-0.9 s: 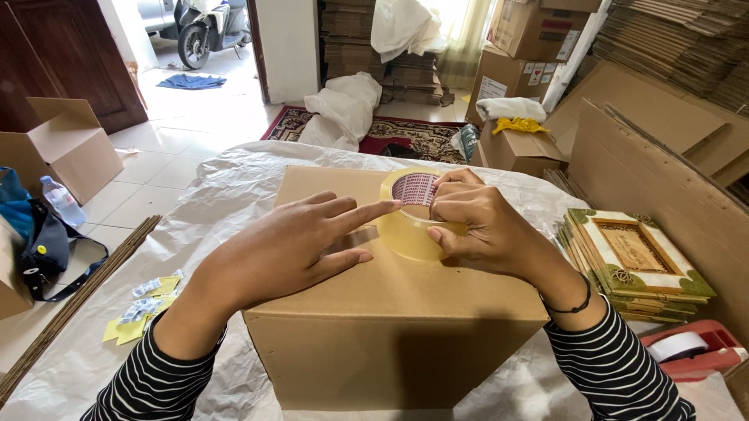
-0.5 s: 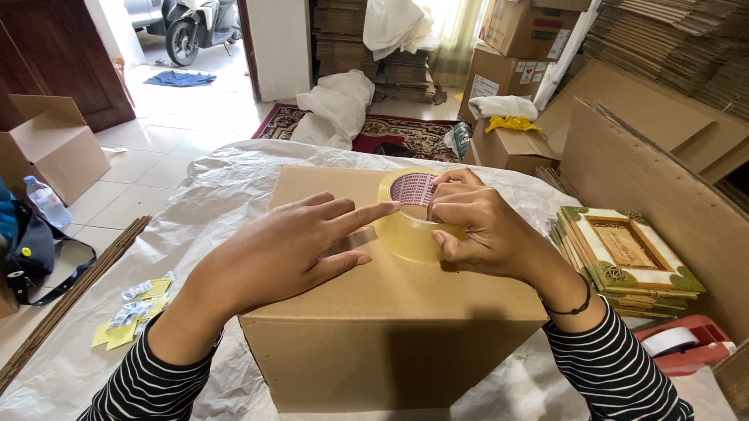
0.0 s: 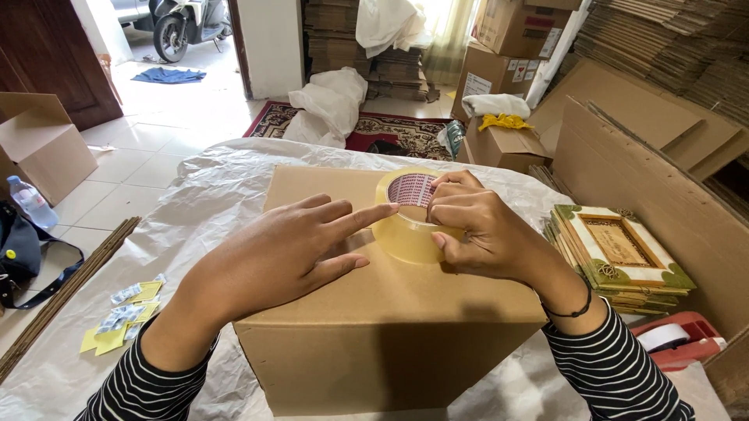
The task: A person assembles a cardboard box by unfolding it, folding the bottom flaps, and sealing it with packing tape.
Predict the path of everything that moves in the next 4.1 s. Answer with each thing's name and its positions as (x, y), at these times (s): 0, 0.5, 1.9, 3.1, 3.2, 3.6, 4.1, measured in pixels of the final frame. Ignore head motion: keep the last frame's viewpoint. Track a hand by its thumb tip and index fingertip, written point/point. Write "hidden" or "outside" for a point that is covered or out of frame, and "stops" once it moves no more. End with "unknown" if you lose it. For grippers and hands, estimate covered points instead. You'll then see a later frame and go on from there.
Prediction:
roll of clear packing tape: (415, 214) (415, 215) (423, 218) (399, 215) stops
left hand: (371, 261)/(398, 203) (370, 262)/(397, 202) (424, 261)/(415, 230) (437, 257)/(417, 234) stops
right hand: (431, 228)/(456, 239) (427, 232)/(454, 239) (442, 238)/(441, 240) (458, 236)/(479, 243) (461, 232)/(486, 244) (460, 230)/(496, 233) (459, 230)/(498, 225)

